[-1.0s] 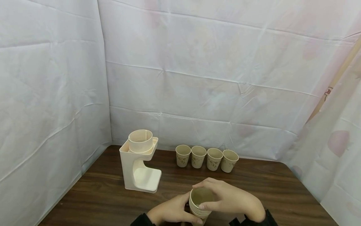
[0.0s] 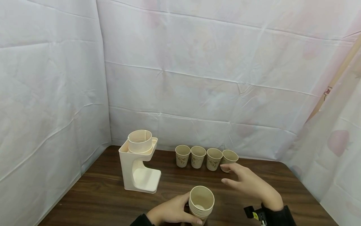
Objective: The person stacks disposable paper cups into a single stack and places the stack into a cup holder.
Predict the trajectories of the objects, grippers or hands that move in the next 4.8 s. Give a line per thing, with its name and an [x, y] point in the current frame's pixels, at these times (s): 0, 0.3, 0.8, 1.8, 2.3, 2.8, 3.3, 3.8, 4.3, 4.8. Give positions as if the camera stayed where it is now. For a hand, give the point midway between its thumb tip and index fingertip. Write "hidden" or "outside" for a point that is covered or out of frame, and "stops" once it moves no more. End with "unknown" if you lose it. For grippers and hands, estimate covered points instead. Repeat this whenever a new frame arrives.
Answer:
right hand: [221, 175] [226, 166] [233, 160] [232, 156] [232, 155] [232, 155] [233, 158] [230, 158] [232, 155] [230, 154]

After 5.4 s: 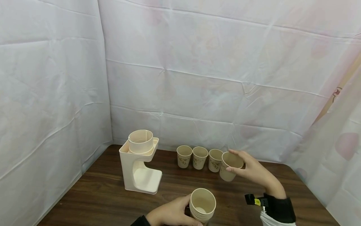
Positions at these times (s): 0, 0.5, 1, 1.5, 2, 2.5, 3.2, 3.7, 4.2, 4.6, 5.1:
stack of paper cups: [202, 206] [202, 206] [202, 206] [202, 212] [201, 213] [201, 212] [202, 208] stops
beige printed paper cup: [231, 166] [228, 169] [218, 176] [208, 188] [206, 191] [204, 199] stops
right hand: [229, 160] [226, 164] [216, 174] [204, 185] [201, 191] [200, 201] [200, 204] [200, 205] [200, 201] [204, 194] [210, 183]

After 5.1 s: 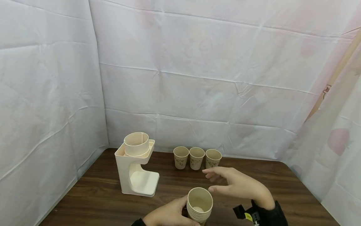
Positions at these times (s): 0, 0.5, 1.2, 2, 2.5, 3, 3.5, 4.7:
right hand: [206, 182] [210, 174] [213, 159] [214, 151] [210, 154] [209, 154] [210, 154] [212, 159]

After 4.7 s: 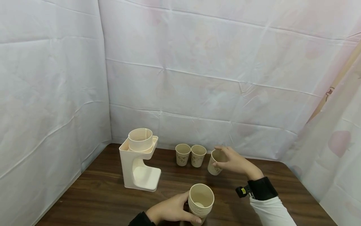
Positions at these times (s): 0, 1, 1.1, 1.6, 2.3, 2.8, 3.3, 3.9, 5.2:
stack of paper cups: [201, 202] [201, 202] [201, 202] [201, 204] [200, 210] [199, 210] [199, 207] [200, 204] [201, 202]
beige printed paper cup: [217, 162] [219, 165] [218, 166] [214, 174] [206, 187] [203, 192] [202, 195] stops
right hand: [214, 157] [215, 159] [215, 160] [210, 169] [199, 185] [197, 192] [196, 198] [195, 199] [200, 179]

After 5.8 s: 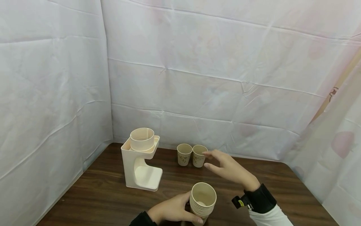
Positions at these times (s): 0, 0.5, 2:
right hand: [203, 161] [202, 153] unknown

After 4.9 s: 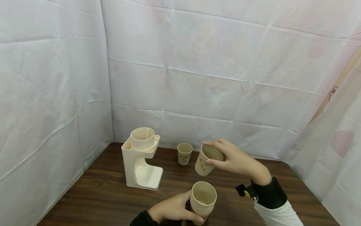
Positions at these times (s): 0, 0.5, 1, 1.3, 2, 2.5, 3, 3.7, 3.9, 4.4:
beige printed paper cup: [208, 159] [209, 174] [206, 185] [205, 187] [204, 192] stops
right hand: [205, 155] [207, 168] [202, 181] [200, 187] [199, 195] [197, 195] [196, 193] [199, 172] [199, 168] [194, 157]

